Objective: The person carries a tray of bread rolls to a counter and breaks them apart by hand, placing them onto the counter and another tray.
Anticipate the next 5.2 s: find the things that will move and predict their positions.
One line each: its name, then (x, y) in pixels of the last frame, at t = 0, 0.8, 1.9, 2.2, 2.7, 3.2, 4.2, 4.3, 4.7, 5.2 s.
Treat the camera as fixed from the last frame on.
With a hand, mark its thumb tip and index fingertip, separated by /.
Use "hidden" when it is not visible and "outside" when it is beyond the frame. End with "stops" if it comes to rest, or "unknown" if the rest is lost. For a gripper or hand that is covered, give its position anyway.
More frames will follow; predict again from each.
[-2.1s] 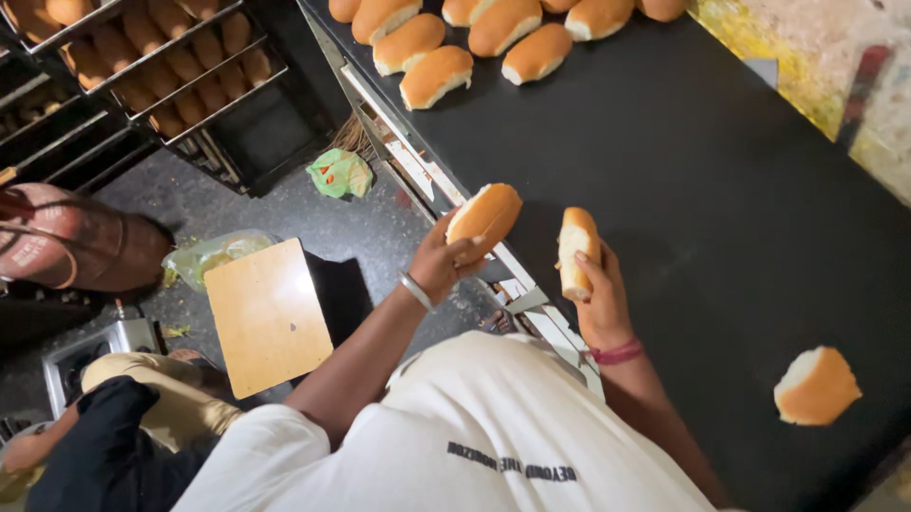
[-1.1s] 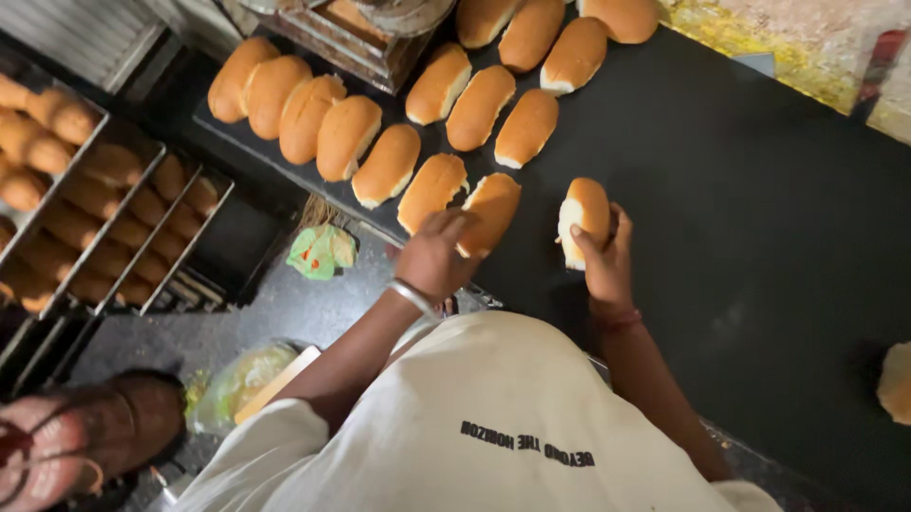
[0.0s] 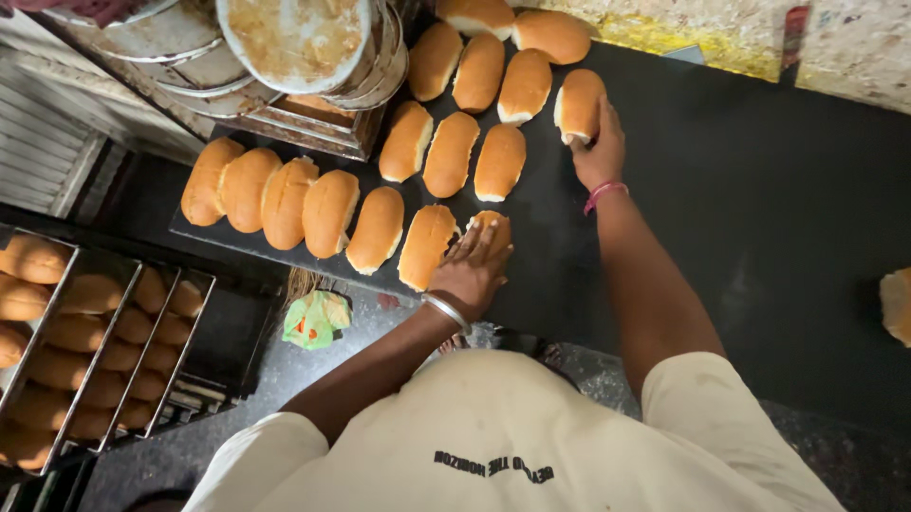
oblong golden bread roll: (487, 242) (519, 261) stops
oblong golden bread roll: (579, 105) (595, 118) stops
metal baking tray with crumb marks: hidden outside outside outside outside outside (542, 311) (493, 324) (287, 396) (129, 401)
left hand: (504, 283)/(511, 244) (561, 328)/(576, 279) outside outside outside (909, 463)/(898, 447) outside/(459, 490) outside/(411, 507) outside outside
right hand: (570, 137)/(604, 93) (615, 329)/(620, 303) outside outside outside outside (664, 448)/(652, 389) (615, 447)/(600, 392) (441, 385)/(421, 359) (337, 352)/(319, 353)

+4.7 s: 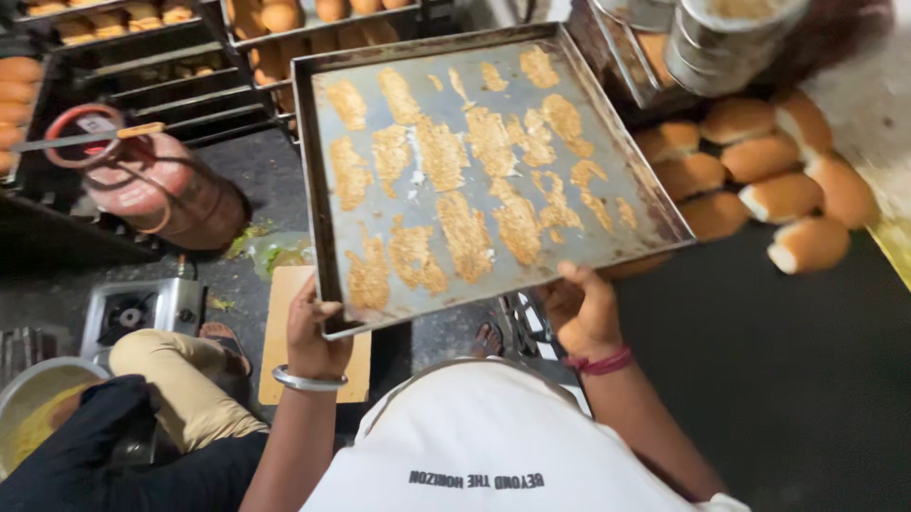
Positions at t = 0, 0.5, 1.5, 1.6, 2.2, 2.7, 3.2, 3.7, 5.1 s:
metal baking tray with crumb marks: (470, 174) (414, 68) outside outside outside outside outside outside hidden
metal baking tray of bread rolls: (320, 11) (320, 11) (320, 11) (320, 11) (320, 11) outside outside outside outside
oblong golden bread roll: hidden hidden hidden hidden hidden hidden outside (129, 61) outside
oblong golden bread roll: hidden hidden hidden hidden hidden hidden (241, 13) (177, 69) outside
left hand: (326, 302)/(340, 267) (256, 198)/(278, 167) (180, 56)/(273, 83) (185, 17)/(276, 48) (323, 78)/(351, 100) (318, 79)/(344, 93) (223, 52)/(264, 81) (192, 140)/(239, 154) (663, 428)/(666, 402)
right hand: (573, 266)/(566, 241) (525, 179)/(508, 170) (428, 78)/(418, 80) (436, 51)/(429, 53) (450, 84)/(448, 92) (443, 57)/(445, 66) (403, 160)/(402, 160) (372, 192)/(377, 174) outside

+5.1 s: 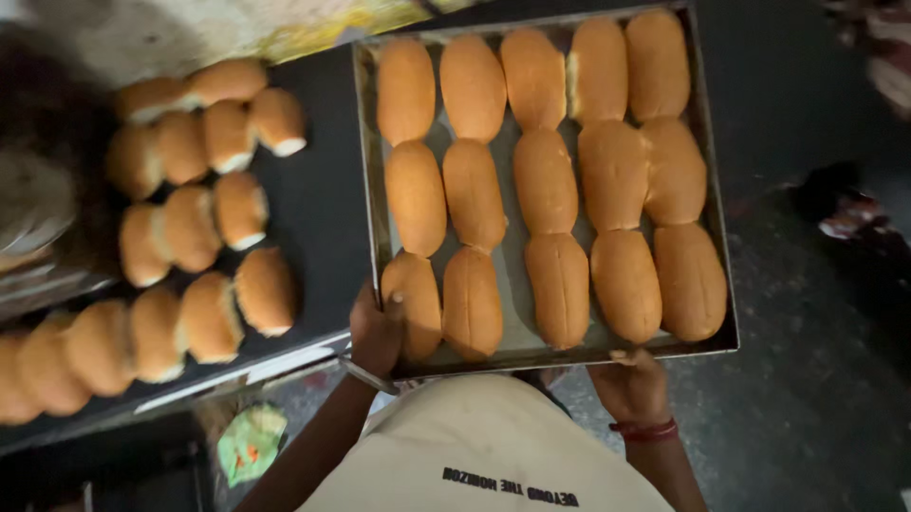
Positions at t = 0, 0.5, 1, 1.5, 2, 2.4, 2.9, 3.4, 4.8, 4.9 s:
metal baking tray of bread rolls: (541, 188) (787, 124) (803, 79) (787, 16) outside (717, 12) (780, 9) stops
torn piece of bread roll: hidden hidden (585, 34) (585, 34) (585, 34) (585, 34) (585, 34) (588, 89) (591, 120) (590, 109)
small white morsel of bread: hidden hidden hidden hidden hidden hidden hidden hidden (773, 35) (864, 42)
oblong golden bread roll: (413, 306) (602, 206) (641, 155) (659, 96) (664, 66) (631, 83) (726, 75) stops
oblong golden bread roll: (473, 303) (696, 192) (723, 130) (740, 62) (749, 24) (703, 48) outside stops
left hand: (399, 291)/(390, 276) (565, 210)/(553, 213) (598, 164)/(583, 186) (605, 111)/(592, 138) (586, 105)/(552, 109) (584, 119)/(551, 115) (586, 148)/(561, 116) (577, 158)/(531, 125) (598, 138)/(576, 124) (598, 128)/(556, 106)
right hand: (616, 352)/(606, 312) (750, 325)/(737, 286) (800, 260)/(793, 228) (830, 160)/(810, 130) (814, 107)/(793, 91) (758, 132)/(742, 146) (638, 114)/(625, 97) (578, 124)/(586, 96) (787, 61)/(789, 19) (825, 37)/outside

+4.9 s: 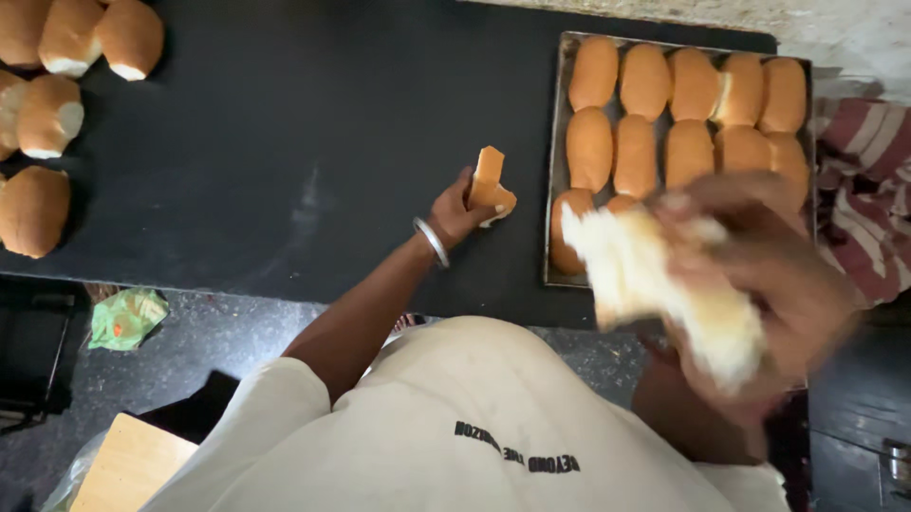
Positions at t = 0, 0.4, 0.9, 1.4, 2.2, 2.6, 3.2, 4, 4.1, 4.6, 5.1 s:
oblong golden bread roll: (33, 210) (33, 210) (33, 210) (33, 210) (33, 210) (33, 210) (33, 210) (33, 210) (33, 210) outside outside
torn piece of bread roll: (490, 186) (489, 177) (468, 174) (442, 182) stops
oblong golden bread roll: (569, 232) (569, 232) (569, 232) (545, 205) (464, 201) (218, 259) (87, 243) (40, 201) (16, 196) (34, 198) (34, 198)
oblong golden bread roll: (585, 193) (585, 193) (585, 193) (583, 216) (530, 196) (298, 243) (181, 218) (99, 116) (83, 100) (63, 97) (41, 87)
left hand: (499, 207)/(467, 167) (464, 201)/(432, 158) (455, 187)/(432, 151) (555, 239)/(529, 167) (468, 233)/(459, 172) (242, 282)/(242, 234) (107, 256)/(128, 244) (52, 246)/(34, 216) (26, 230)/(12, 200) outside outside
right hand: (634, 258)/(637, 211) (720, 282)/(758, 239) (834, 230)/outside (566, 241)/(609, 200) (525, 224)/(559, 172) (305, 248)/(307, 215) (199, 216)/(217, 187) (131, 128)/(157, 99) (108, 103)/(139, 78) (93, 128)/(106, 68) (86, 119)/(83, 61)

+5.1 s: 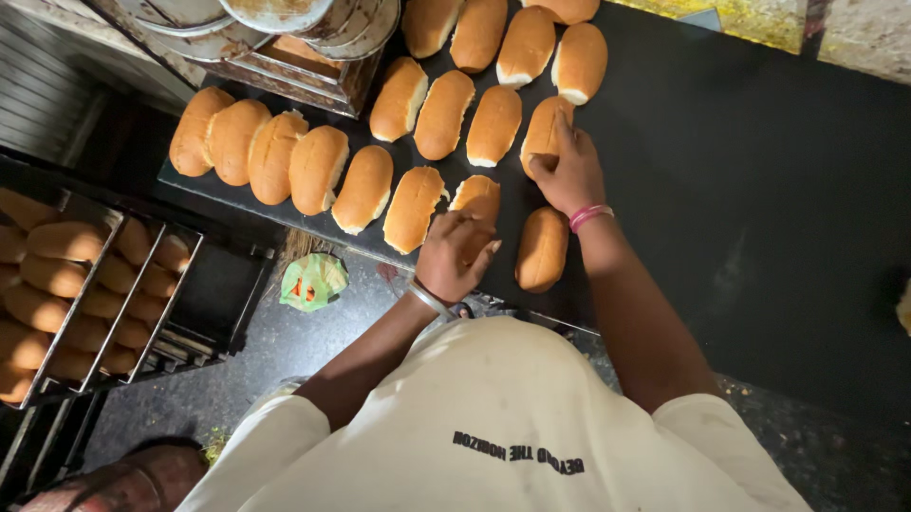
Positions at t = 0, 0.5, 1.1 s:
oblong golden bread roll: (474, 213) (489, 225) (497, 216)
oblong golden bread roll: (541, 249) (557, 259) (544, 234)
oblong golden bread roll: (547, 137) (571, 149) (571, 149)
left hand: (496, 247)/(490, 232) (489, 273)/(497, 233) (498, 264)/(505, 234)
right hand: (533, 161)/(561, 108) (533, 283)/(566, 220) (530, 252)/(568, 192)

